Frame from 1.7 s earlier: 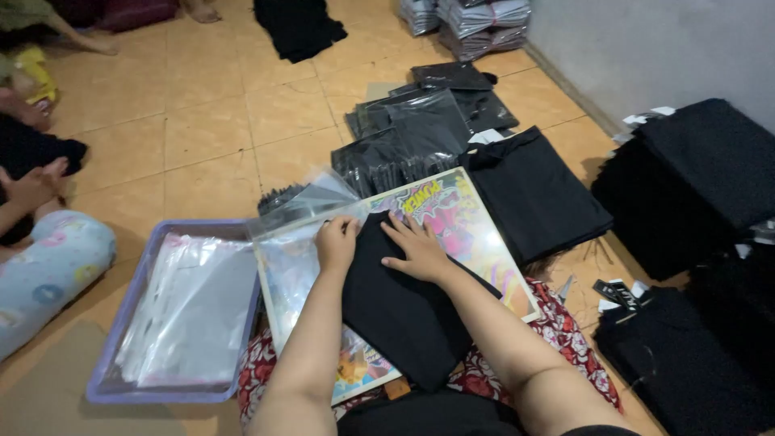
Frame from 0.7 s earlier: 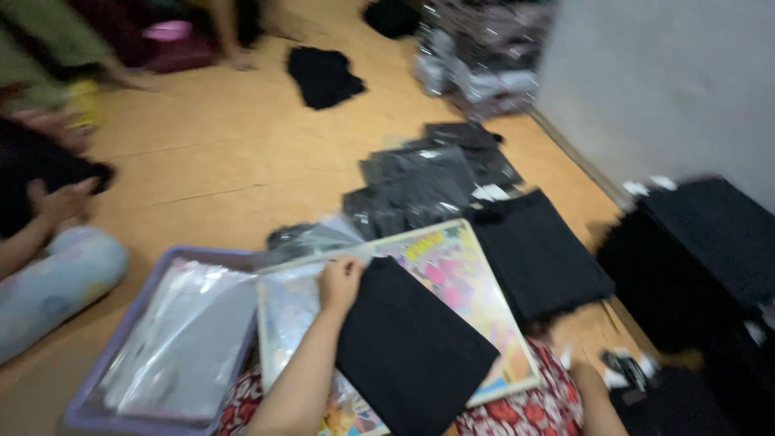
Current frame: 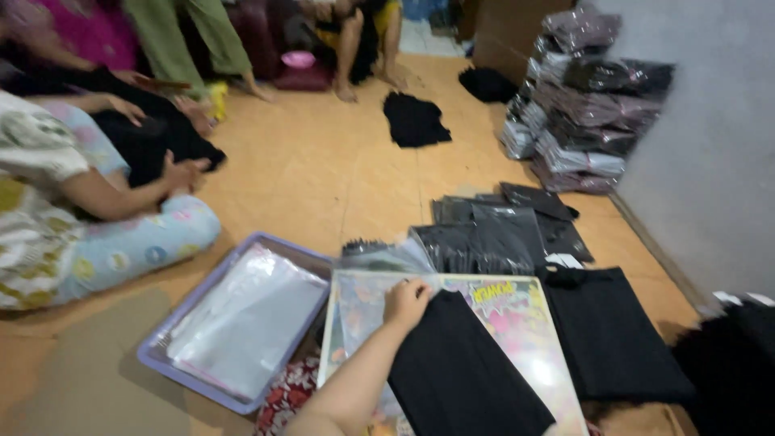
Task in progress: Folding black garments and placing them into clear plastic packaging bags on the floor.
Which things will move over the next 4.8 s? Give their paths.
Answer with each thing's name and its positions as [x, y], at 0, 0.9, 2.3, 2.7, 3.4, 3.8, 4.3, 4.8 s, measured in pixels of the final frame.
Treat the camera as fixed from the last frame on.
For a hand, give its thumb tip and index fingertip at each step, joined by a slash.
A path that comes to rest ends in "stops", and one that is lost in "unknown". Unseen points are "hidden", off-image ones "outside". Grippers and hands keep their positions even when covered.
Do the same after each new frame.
folded black garment: [464, 369] [458, 403] [459, 402] [461, 393] stops
scissors: hidden [447, 325] [453, 331] [637, 360] outside outside outside outside
left hand: [430, 289]/[427, 292] [434, 296]/[432, 298] [427, 293]/[426, 299] [397, 260]/[400, 262] [387, 247]/[374, 225] [422, 261]/[405, 250] [392, 349]/[374, 332] [415, 385]/[413, 374]

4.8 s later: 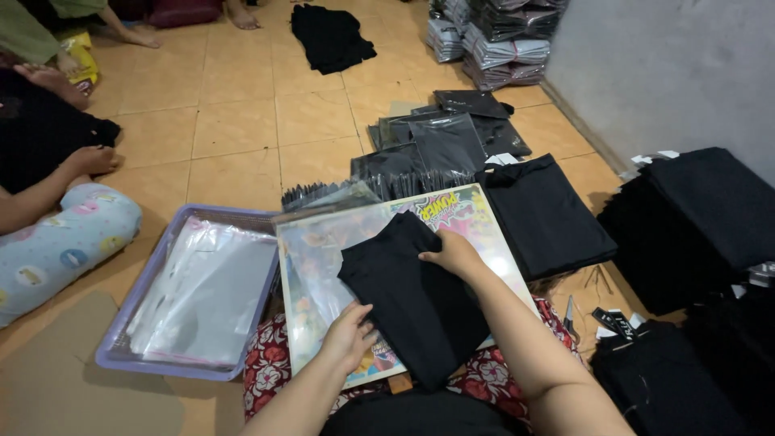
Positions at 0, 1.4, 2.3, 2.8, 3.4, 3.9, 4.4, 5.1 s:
folded black garment: [415, 299] [454, 308] [472, 292] [537, 281] [472, 323] [467, 333] [439, 329] [411, 278]
clear plastic packaging bag: [322, 269] [322, 269] [354, 272] [354, 269] [346, 270] [341, 274] [349, 282] [382, 248]
left hand: [370, 304]/[368, 296] [403, 280]/[397, 246] [383, 283]/[390, 255] [375, 293]/[368, 275] [366, 266]/[370, 268] [385, 272]/[384, 272] [428, 300]/[426, 300] [385, 268]/[368, 246]
right hand: [420, 256]/[432, 244] [459, 271]/[454, 267] [473, 256]/[478, 250] [518, 248]/[528, 258] [448, 282]/[436, 288] [417, 294]/[412, 293] [415, 285]/[414, 285] [399, 248]/[405, 242]

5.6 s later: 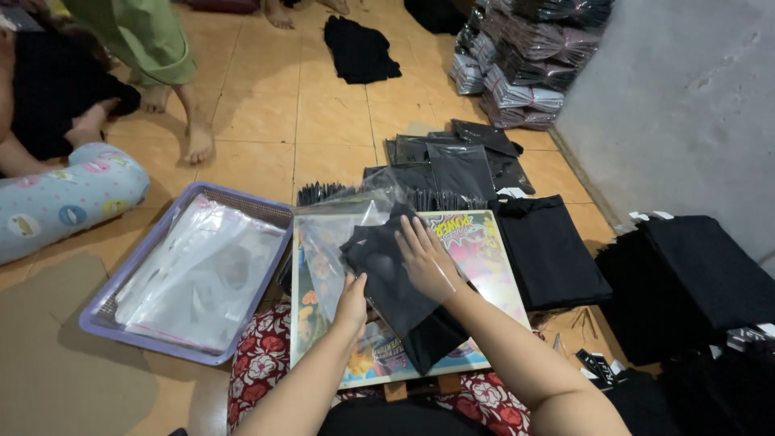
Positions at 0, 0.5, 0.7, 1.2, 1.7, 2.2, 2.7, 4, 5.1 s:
folded black garment: [406, 288] [412, 283] [412, 282] [411, 281] [412, 285] [410, 283] [401, 288] [395, 274] [418, 260]
clear plastic packaging bag: [385, 254] [385, 254] [383, 254] [381, 251] [379, 252] [388, 250] [398, 254] [394, 261] [422, 248]
left hand: [363, 273]/[354, 271] [351, 266]/[348, 268] [351, 268]/[351, 267] [365, 267]/[350, 271] [355, 264]/[358, 266] [371, 307]/[371, 307] [345, 299]/[339, 287] [335, 289]/[336, 295] [315, 199]/[327, 210]
right hand: [409, 262]/[397, 236] [369, 279]/[369, 253] [363, 263]/[368, 258] [379, 269]/[382, 242] [396, 300]/[393, 264] [465, 267]/[460, 266] [447, 296]/[455, 303] [453, 287]/[451, 292] [534, 201]/[522, 210]

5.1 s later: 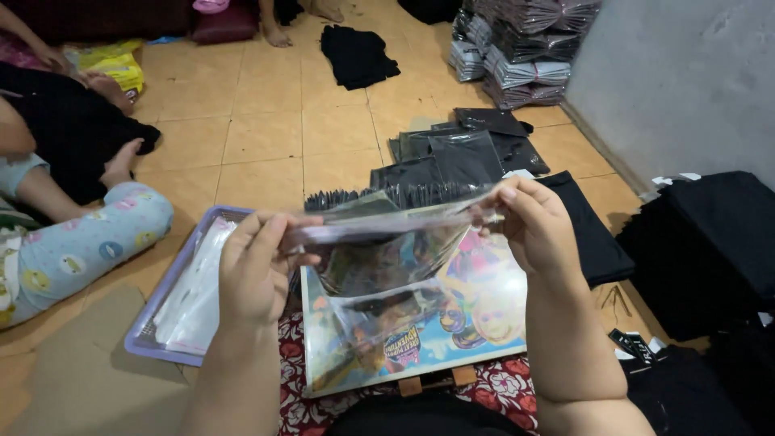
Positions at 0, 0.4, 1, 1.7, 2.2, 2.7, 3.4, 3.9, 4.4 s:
folded black garment: [387, 260] [393, 203] [376, 237] [378, 238] [404, 281] [402, 277] [397, 276] [377, 237] [374, 237]
clear plastic packaging bag: [390, 248] [396, 208] [378, 245] [380, 243] [406, 283] [405, 282] [403, 283] [380, 251] [378, 252]
left hand: [280, 215]/[294, 224] [322, 246]/[320, 258] [385, 325]/[377, 308] [401, 296]/[407, 295] [366, 260]/[351, 232] [378, 265]/[351, 231] [409, 293]/[394, 256] [401, 281]/[401, 250] [408, 281]/[402, 248]
right hand: [500, 189]/[490, 199] [483, 203]/[484, 207] [454, 280]/[454, 276] [394, 301]/[388, 280] [368, 273]/[361, 245] [411, 282]/[408, 240] [458, 307]/[460, 273] [410, 323]/[405, 313] [398, 319]/[406, 317]

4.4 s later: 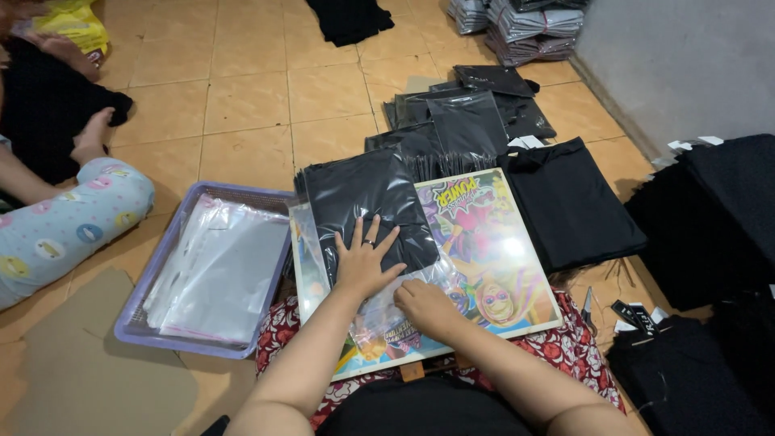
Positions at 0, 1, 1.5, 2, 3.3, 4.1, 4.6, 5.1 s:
left hand: [405, 264]/[398, 228] [404, 265]/[397, 228] [405, 265]/[399, 228] [318, 275]/[335, 256] [331, 302]/[333, 297] [319, 282]/[326, 293] [324, 276]/[323, 287] [327, 271]/[321, 283]
right hand: [395, 303]/[403, 300] [392, 306]/[396, 303] [463, 344]/[470, 353] [645, 318]/[665, 301] [432, 276]/[434, 273] [438, 254]/[435, 258] [435, 247]/[439, 257] [434, 247]/[441, 256]

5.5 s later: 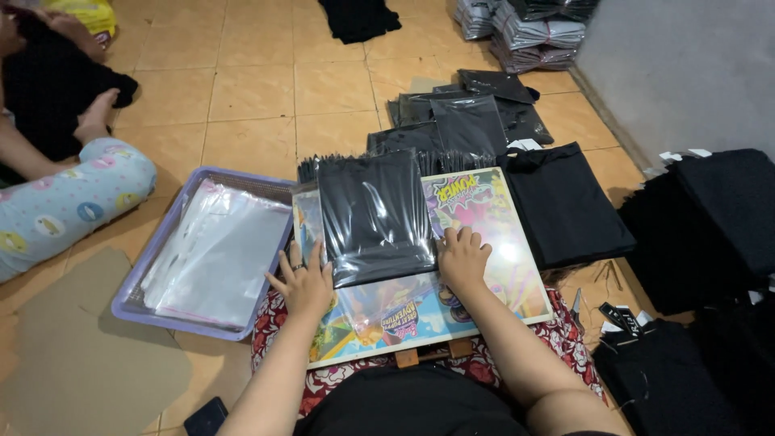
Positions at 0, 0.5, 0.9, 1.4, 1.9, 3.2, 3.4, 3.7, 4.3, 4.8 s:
folded black garment: [377, 218] [375, 237] [382, 248] [383, 251] [382, 256] [369, 228] [367, 227] [366, 228] [367, 231] [382, 237]
clear plastic packaging bag: [377, 219] [374, 237] [382, 248] [383, 252] [383, 256] [369, 230] [367, 228] [366, 229] [367, 233] [383, 226]
left hand: [328, 266]/[318, 246] [383, 270]/[367, 235] [387, 247]/[360, 201] [394, 253]/[360, 200] [387, 240]/[358, 201] [384, 218]/[382, 188] [379, 213]/[386, 185] [333, 274]/[347, 266] [330, 312]/[337, 309] [272, 183]/[269, 183]
right hand: [441, 244]/[450, 240] [380, 269]/[378, 236] [379, 220]/[391, 183] [374, 222]/[386, 187] [405, 231]/[409, 199] [415, 303]/[422, 303] [438, 321]/[434, 321] [462, 274]/[461, 271] [444, 288]/[443, 287] [502, 133]/[498, 131]

